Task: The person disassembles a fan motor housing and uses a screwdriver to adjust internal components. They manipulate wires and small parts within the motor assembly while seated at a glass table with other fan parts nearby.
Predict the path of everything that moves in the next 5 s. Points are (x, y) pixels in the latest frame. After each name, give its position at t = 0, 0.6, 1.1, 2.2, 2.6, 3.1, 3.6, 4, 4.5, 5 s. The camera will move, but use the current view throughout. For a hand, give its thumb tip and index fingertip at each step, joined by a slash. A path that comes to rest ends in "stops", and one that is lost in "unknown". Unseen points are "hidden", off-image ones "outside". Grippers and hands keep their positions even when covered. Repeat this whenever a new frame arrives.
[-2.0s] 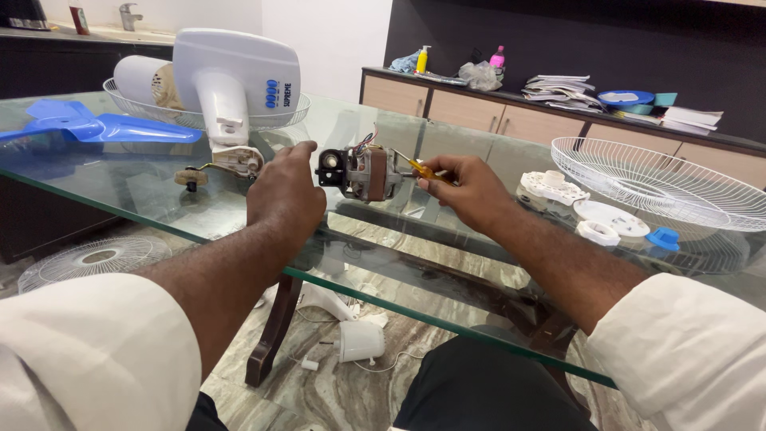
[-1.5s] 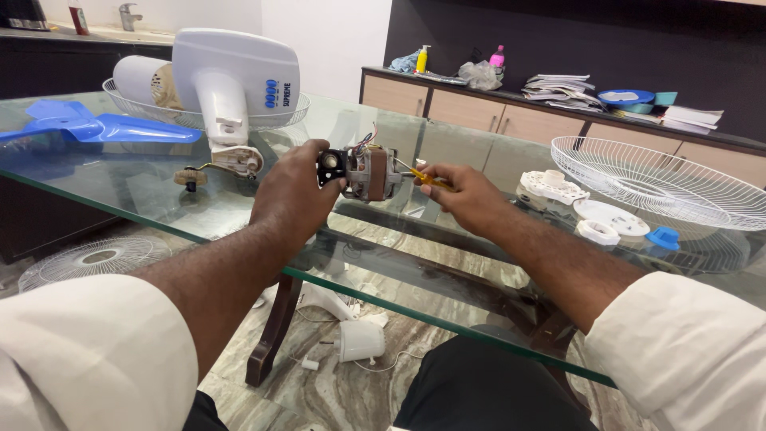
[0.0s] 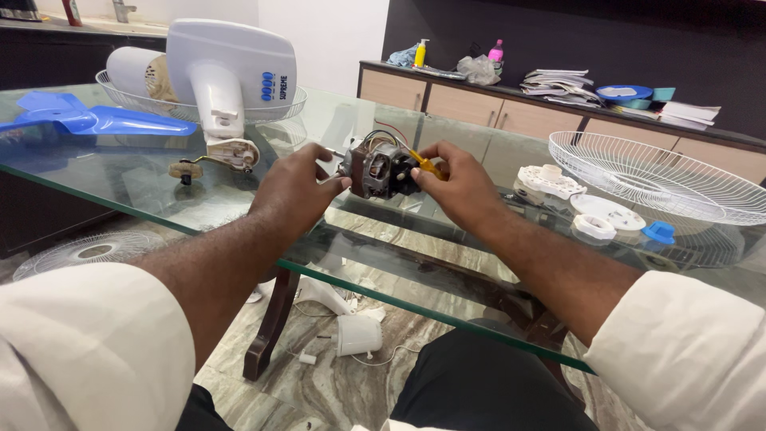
yellow screwdriver: (424, 163) (427, 154) (444, 170) (439, 170) stops
left hand: (350, 181)/(326, 164) (342, 186)/(332, 185) (346, 192)/(329, 187) (346, 192)/(340, 160) (345, 192)/(339, 167) (344, 191)/(341, 163) (342, 190)/(343, 163) (341, 189)/(342, 163) (342, 190)/(342, 158) (341, 190)/(343, 153)
right hand: (413, 173)/(419, 160) (435, 166)/(434, 161) (445, 173)/(450, 174) (443, 170)/(447, 177) (442, 169)/(446, 178) (442, 170)/(447, 182) (442, 163)/(449, 179) (441, 165)/(451, 174) (446, 162)/(448, 187) (440, 165)/(446, 175)

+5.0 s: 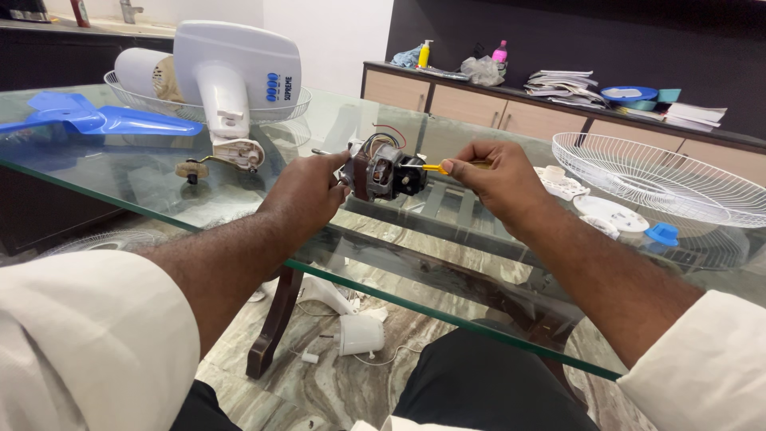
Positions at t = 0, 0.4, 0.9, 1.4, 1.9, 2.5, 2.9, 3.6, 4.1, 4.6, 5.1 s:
right hand: (444, 164)/(450, 174) (445, 170)/(447, 175) (442, 178)/(449, 176) (447, 163)/(446, 193) (440, 173)/(446, 188) (443, 173)/(446, 175) (452, 152)/(454, 189) (440, 167)/(451, 170) (445, 172)/(455, 183) (448, 160)/(459, 178) (450, 161)/(457, 177)

